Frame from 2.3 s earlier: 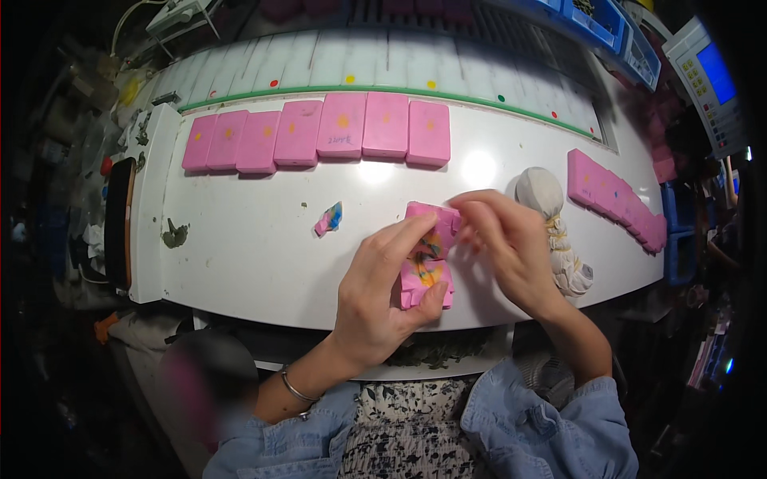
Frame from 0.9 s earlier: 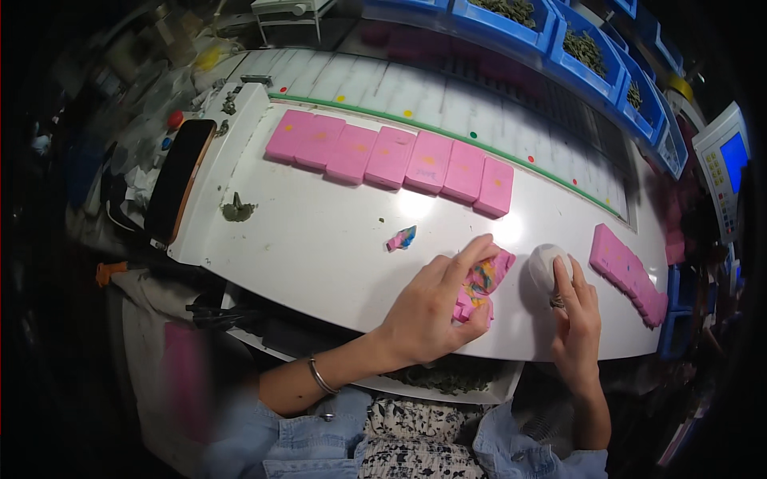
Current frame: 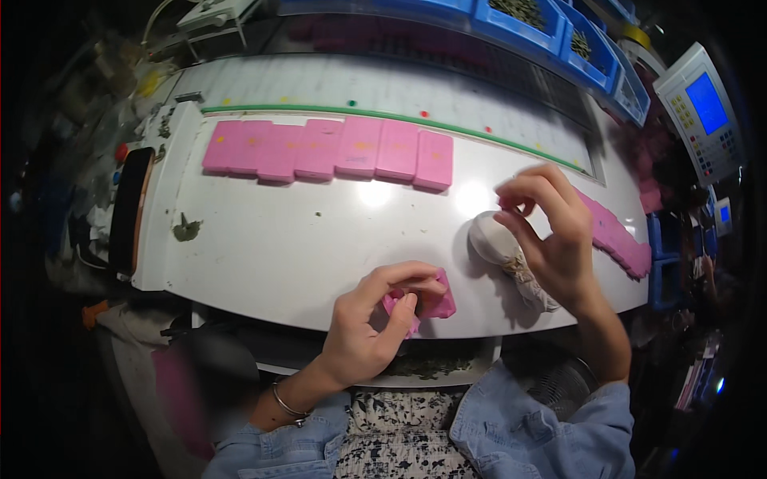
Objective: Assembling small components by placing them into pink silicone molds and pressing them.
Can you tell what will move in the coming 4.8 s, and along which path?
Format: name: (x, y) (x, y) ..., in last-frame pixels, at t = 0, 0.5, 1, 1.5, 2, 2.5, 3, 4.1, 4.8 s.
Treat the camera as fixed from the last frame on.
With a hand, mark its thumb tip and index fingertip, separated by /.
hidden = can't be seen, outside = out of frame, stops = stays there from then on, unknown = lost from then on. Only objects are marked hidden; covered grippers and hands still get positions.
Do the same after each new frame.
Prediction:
pink silicone mold: (425, 297) (439, 296) (438, 294) (441, 289) (437, 289) (439, 290) (437, 287) (411, 257) (233, 57)
small blue and pink mold insert: (513, 206) (524, 250) (468, 290) (468, 283) (443, 291) (437, 292) hidden hidden hidden
left hand: (408, 299)/(429, 269) (433, 308)/(451, 267) (425, 304)/(450, 253) (433, 300)/(447, 275) (444, 321)/(421, 233) (445, 316)/(433, 246) (434, 310)/(445, 262) (405, 264)/(405, 217) (237, 61)/(219, 60)
right hand: (502, 213)/(508, 197) (523, 258)/(519, 239) (481, 293)/(479, 269) (480, 289)/(478, 268) (462, 293)/(459, 280) (463, 301)/(452, 287) (458, 305)/(454, 291) (428, 263)/(435, 236) (440, 212)/(457, 159)

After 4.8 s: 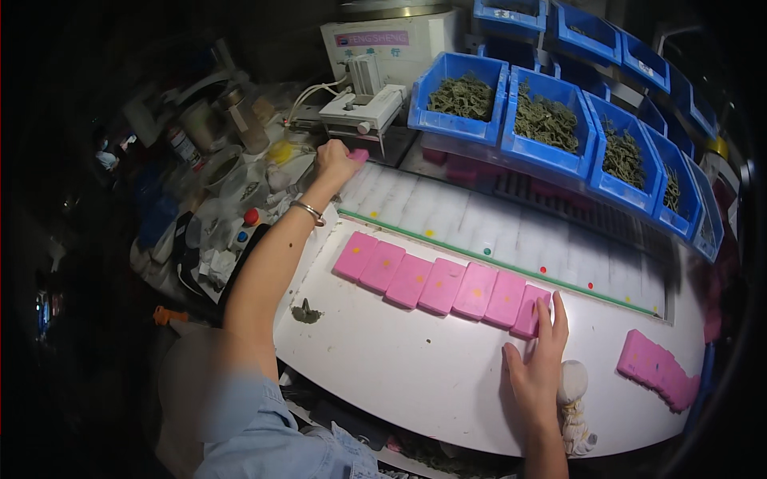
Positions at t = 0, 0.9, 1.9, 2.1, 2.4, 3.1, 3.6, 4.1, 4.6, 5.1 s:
pink silicone mold: (529, 311) (514, 369) (500, 424) (500, 431) (490, 416) (465, 433) (492, 450) (481, 456) (472, 454) (475, 459)
green wax ring with stem: hidden hidden (524, 411) (534, 423) (519, 404) (539, 408) (509, 425) (502, 437) (491, 429) (490, 444)
left hand: (363, 162)/(345, 155) (521, 338)/(533, 364) (521, 376)/(540, 376) (538, 394)/(548, 391) (515, 373)/(523, 387) (490, 370)/(510, 394) (515, 437)/(520, 427) (504, 449)/(511, 441) (498, 442)/(493, 438) (495, 450)/(502, 443)
right hand: (517, 348)/(542, 306) (501, 401)/(561, 375) (550, 384)/(527, 385) (544, 376)/(503, 381) (514, 410)/(523, 397) (550, 422)/(555, 403) (528, 432)/(539, 421) (526, 444)/(514, 448) (509, 449)/(520, 432) (527, 446)/(529, 470)

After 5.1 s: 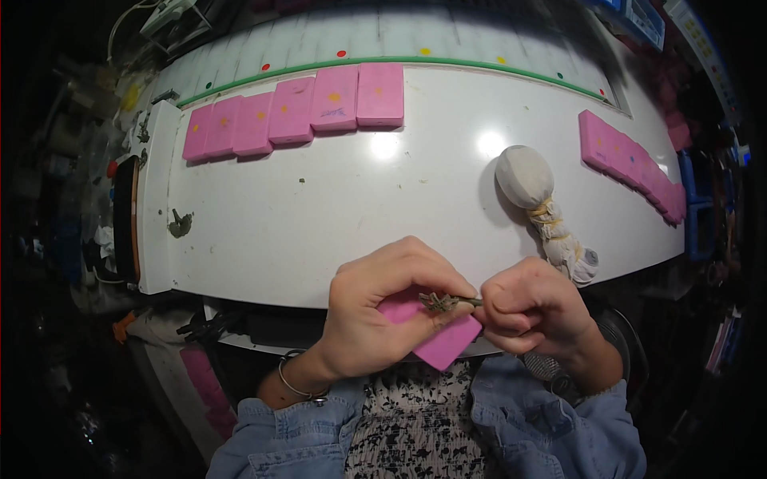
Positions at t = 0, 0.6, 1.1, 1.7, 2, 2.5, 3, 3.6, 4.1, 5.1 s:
pink silicone mold: (435, 331) (433, 332) (434, 338) (434, 333) (420, 336) (461, 312) (449, 243) (442, 232) (504, 263) (446, 243)
white cloth powder pouch: (537, 201) (537, 201) (537, 201) (537, 201) (537, 201) (537, 201) (537, 201) (537, 201) hidden (498, 205)
green wax ring with stem: (445, 302) (457, 314) (473, 310) (475, 304) (486, 298) (511, 274) (622, 70) hidden hidden hidden
left hand: (459, 309)/(462, 295) (466, 313)/(473, 288) (459, 310)/(475, 286) (457, 310)/(474, 273) (464, 321)/(460, 265) (484, 279)/(490, 252) (401, 193)/(448, 177) (379, 186)/(441, 176) (485, 276)/(487, 128) (407, 158)/(447, 163)
right hand: (503, 291)/(525, 329) (486, 299)/(472, 291) (485, 289)/(460, 296) (497, 290)/(474, 291) (509, 295)/(506, 283) (529, 276)/(542, 255) (632, 73)/(625, 68) outside (534, 163)/(495, 194) (512, 264)/(518, 180)

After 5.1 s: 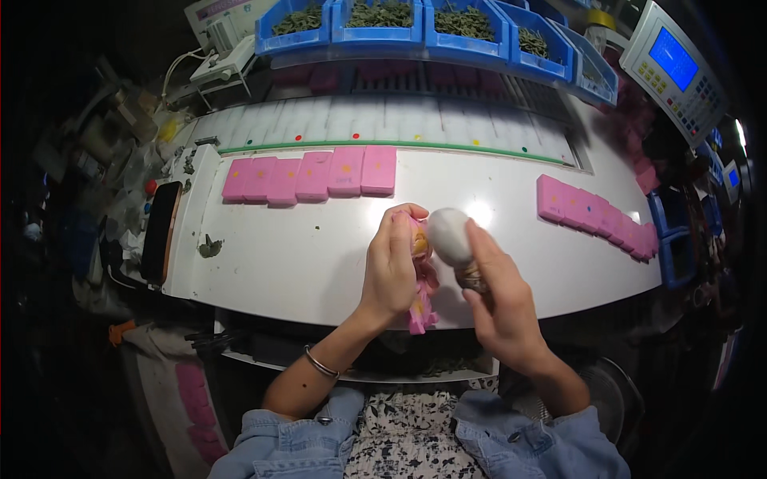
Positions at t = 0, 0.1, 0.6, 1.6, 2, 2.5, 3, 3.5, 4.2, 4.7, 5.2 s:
pink silicone mold: (419, 275) (422, 279) (408, 271) (385, 242) (429, 225) (436, 258) (471, 254) (499, 268) (559, 244) (465, 250) (243, 103)
white cloth powder pouch: (458, 247) (451, 248) (461, 244) (468, 261) (439, 286) (488, 266) stops
left hand: (394, 212)/(423, 219) (401, 212)/(429, 219) (394, 210)/(425, 217) (392, 203)/(407, 186) (404, 210)/(416, 194) (376, 223)/(443, 249) (437, 290)/(456, 283) (425, 274)/(419, 262) (467, 272)/(464, 260) (396, 231)/(428, 238) (246, 112)/(243, 109)
right hand: (472, 294)/(468, 226) (474, 294)/(471, 226) (471, 298)/(468, 230) (487, 305)/(476, 241) (474, 324)/(447, 264) (464, 315)/(461, 276) (470, 287)/(476, 248) (451, 289)/(453, 257) (495, 273)/(498, 239) (680, 136)/(683, 130) (555, 211)/(550, 193)

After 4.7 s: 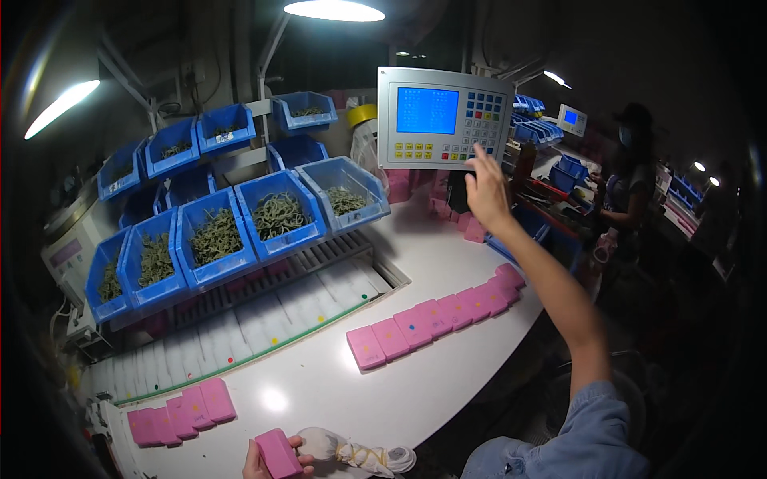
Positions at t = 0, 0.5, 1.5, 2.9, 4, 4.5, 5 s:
pink silicone mold: (278, 453) (106, 376) (91, 382) hidden hidden hidden hidden
pink silicone mold: (218, 400) (218, 400) (231, 424) outside outside outside outside
green wax ring with stem: hidden hidden hidden (287, 478) outside outside outside
left hand: (253, 440)/(283, 432) (114, 373)/(111, 368) (225, 411)/(267, 421) (255, 453)/(307, 471) outside/(320, 474) outside/(311, 473) outside
right hand: (466, 176)/(466, 167) (371, 353)/(356, 344) (248, 445)/(190, 399) (294, 475)/(292, 467) (336, 478)/(311, 471) outside/(316, 472) outside

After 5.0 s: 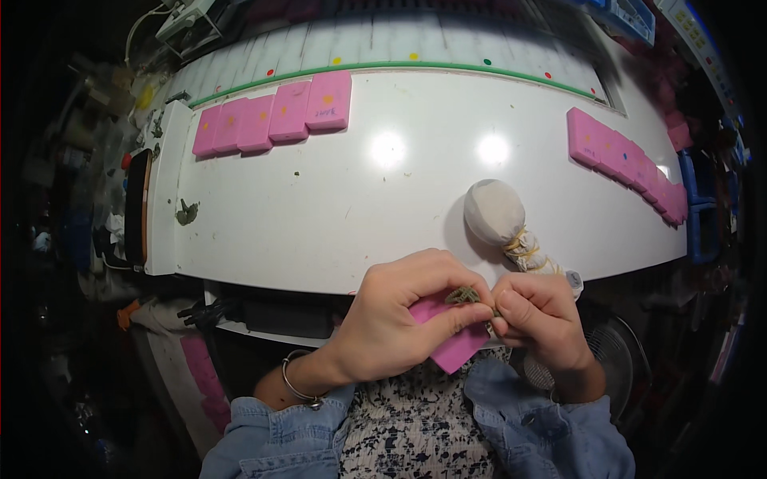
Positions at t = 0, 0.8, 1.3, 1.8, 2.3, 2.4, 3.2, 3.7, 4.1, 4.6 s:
pink silicone mold: (451, 331) (442, 334) (402, 337) (293, 284) (305, 317) (307, 321) (400, 352) (402, 346) (400, 344) (406, 342)
green wax ring with stem: (467, 297) (467, 316) (472, 308) (300, 217) (336, 266) (342, 272) (444, 311) (443, 309) stops
thin small pin: hidden hidden hidden hidden hidden hidden (459, 297) (453, 301) (448, 308) (452, 295)
left hand: (475, 311)/(478, 297) (464, 311)/(485, 293) (438, 322)/(443, 283) (292, 241)/(298, 214) (315, 284)/(316, 253) (327, 291)/(327, 258) (437, 330)/(444, 290) (435, 329)/(446, 287) (432, 326)/(443, 287) (427, 319)/(444, 286)
right hand: (500, 296)/(498, 326) (489, 308)/(485, 288) (493, 302)/(501, 282) (374, 330)/(363, 315) (390, 345)/(382, 333) (412, 349)/(405, 326) (448, 310)/(465, 295) (452, 312)/(466, 298) (451, 315)/(465, 301) (454, 310)/(469, 295)

